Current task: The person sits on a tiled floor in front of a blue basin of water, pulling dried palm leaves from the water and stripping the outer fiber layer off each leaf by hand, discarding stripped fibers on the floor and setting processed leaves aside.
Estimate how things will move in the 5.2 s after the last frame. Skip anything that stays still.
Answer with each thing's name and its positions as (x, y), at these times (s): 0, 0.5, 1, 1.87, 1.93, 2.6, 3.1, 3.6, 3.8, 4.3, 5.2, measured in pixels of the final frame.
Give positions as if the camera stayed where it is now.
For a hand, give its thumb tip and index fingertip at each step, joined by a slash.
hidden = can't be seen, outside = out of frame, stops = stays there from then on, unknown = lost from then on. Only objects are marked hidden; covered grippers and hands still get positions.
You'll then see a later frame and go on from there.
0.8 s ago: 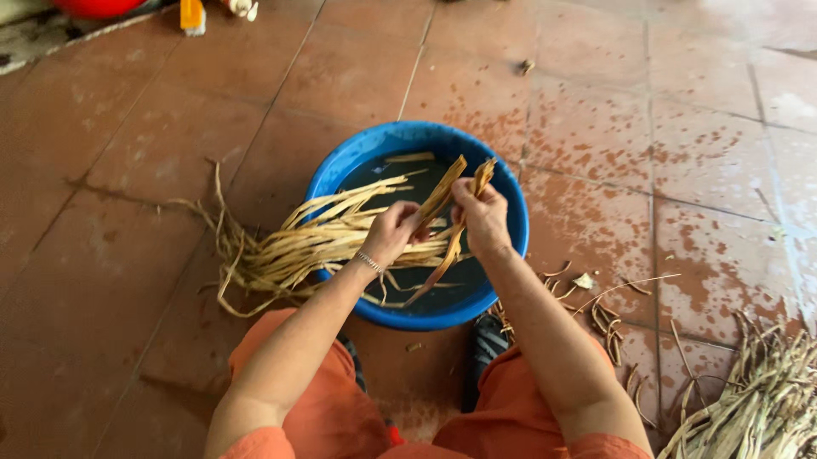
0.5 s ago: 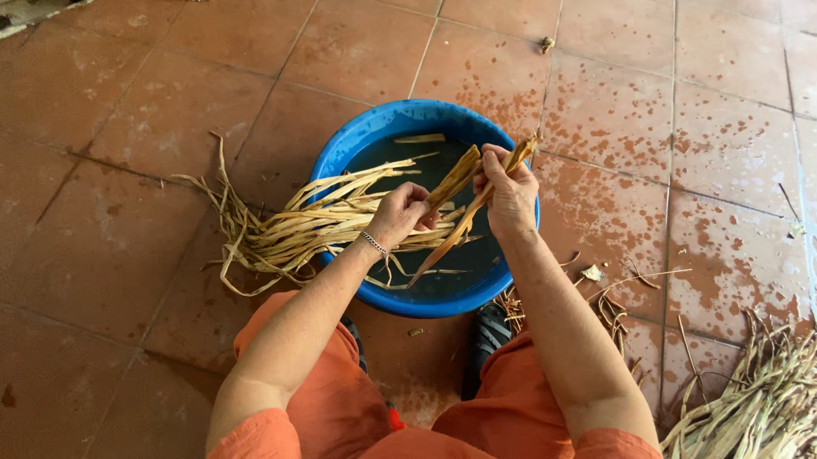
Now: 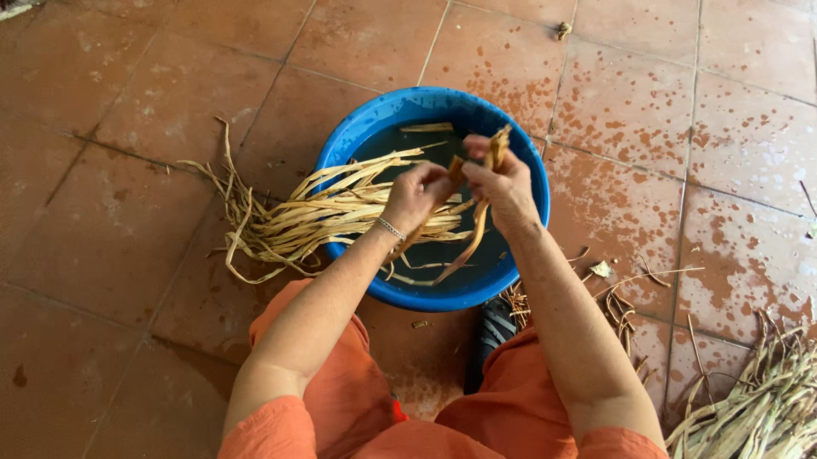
small bunch of dried palm leaves: (480, 210) (466, 221) (499, 169) (535, 187) (538, 187) (554, 207) (564, 237) (554, 212) (520, 182) (433, 247) (481, 254)
left hand: (449, 181)/(449, 176) (457, 173)/(463, 179) (502, 166)/(500, 182) (537, 209)/(532, 214) (537, 212)/(532, 218) (520, 259)/(507, 267) (476, 291)/(466, 295) (405, 252)/(409, 246) (416, 243)/(428, 226) (394, 266)/(392, 265) (411, 235)/(410, 230)
right hand: (471, 167)/(472, 149) (467, 154)/(448, 157) (512, 131)/(510, 132) (605, 128)/(602, 124) (611, 130)/(607, 126) (653, 152)/(648, 149) (699, 174)/(693, 174) (709, 154)/(704, 157) (590, 137)/(592, 136) (413, 256)/(418, 254) (471, 218)/(460, 228)

